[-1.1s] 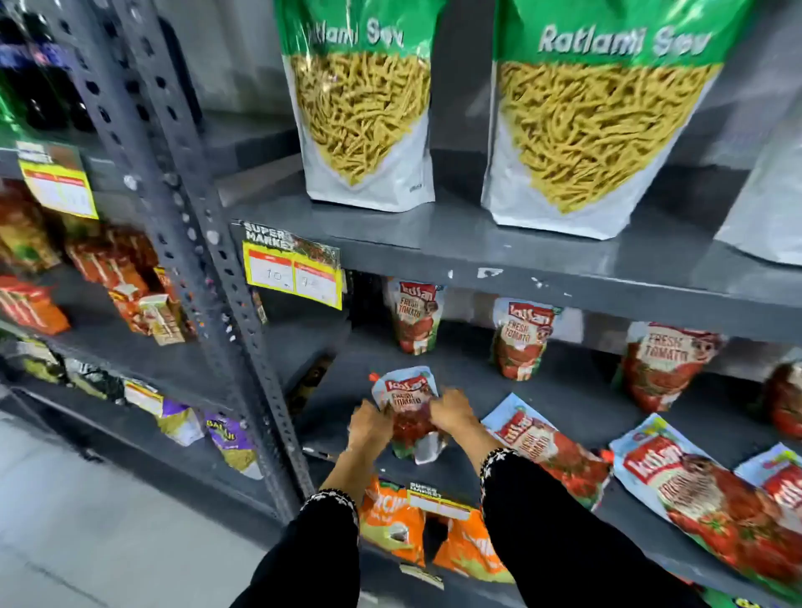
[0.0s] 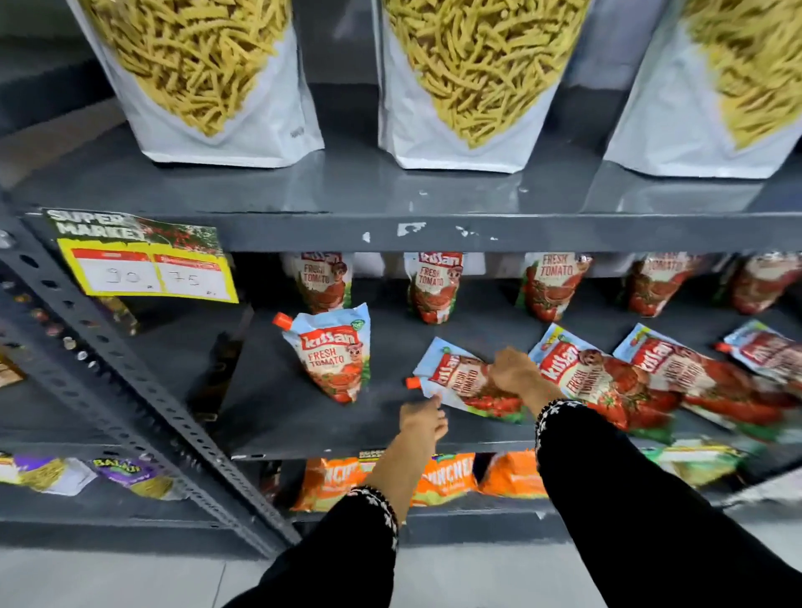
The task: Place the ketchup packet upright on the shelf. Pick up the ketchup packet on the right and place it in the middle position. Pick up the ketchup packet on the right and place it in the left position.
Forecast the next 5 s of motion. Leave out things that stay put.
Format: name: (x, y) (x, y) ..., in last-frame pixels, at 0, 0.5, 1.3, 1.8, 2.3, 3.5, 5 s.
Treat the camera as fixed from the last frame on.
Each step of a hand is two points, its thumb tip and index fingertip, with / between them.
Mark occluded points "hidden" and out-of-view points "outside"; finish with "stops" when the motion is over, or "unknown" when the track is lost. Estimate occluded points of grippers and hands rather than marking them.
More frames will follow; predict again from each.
small Kissan ketchup pouch: (466, 380) (474, 339) (473, 345) stops
large Kissan ketchup pouch: (601, 382) (601, 382) (591, 382) (613, 345) (604, 338) stops
large Kissan ketchup pouch: (699, 381) (699, 381) (699, 381) (699, 381) outside (762, 329) (762, 329)
large Kissan ketchup pouch: (768, 355) (768, 355) (768, 355) (768, 355) (768, 355) (775, 375) outside
left hand: (438, 398)/(438, 404) (446, 351)/(436, 342) (585, 391)/(571, 395) (561, 345)/(557, 347) (667, 389)/(683, 396) (777, 363)/(797, 371) outside
right hand: (487, 367)/(497, 368) (498, 358)/(496, 340) (619, 361)/(622, 366) (646, 371)/(656, 356) (725, 362)/(720, 364) outside outside

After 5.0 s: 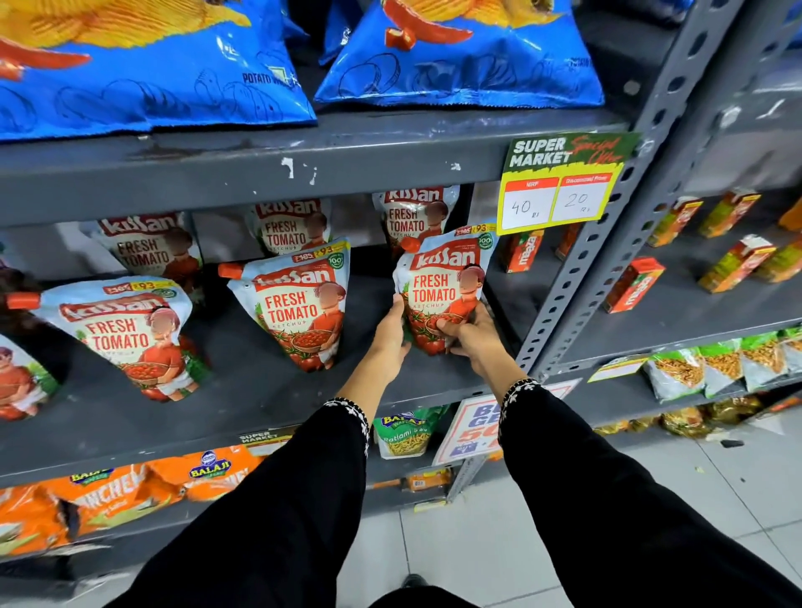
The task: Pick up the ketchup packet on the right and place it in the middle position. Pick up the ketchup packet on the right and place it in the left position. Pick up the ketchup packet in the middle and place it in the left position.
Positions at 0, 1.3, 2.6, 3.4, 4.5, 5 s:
small Kissan ketchup pouch: (15, 379) (15, 379) (15, 379) outside outside outside
large Kissan ketchup pouch: (123, 338) (123, 338) (124, 336) (112, 338) (91, 342) (91, 342)
large Kissan ketchup pouch: (298, 306) (303, 309) (328, 315) stops
left hand: (402, 295)/(415, 303) (244, 309)/(278, 321) (64, 336)/(118, 346) outside/(10, 405) outside outside
right hand: (437, 324)/(455, 305) (310, 322)/(324, 318) (167, 334)/(167, 347) (93, 380)/(95, 399) outside/(34, 382) outside

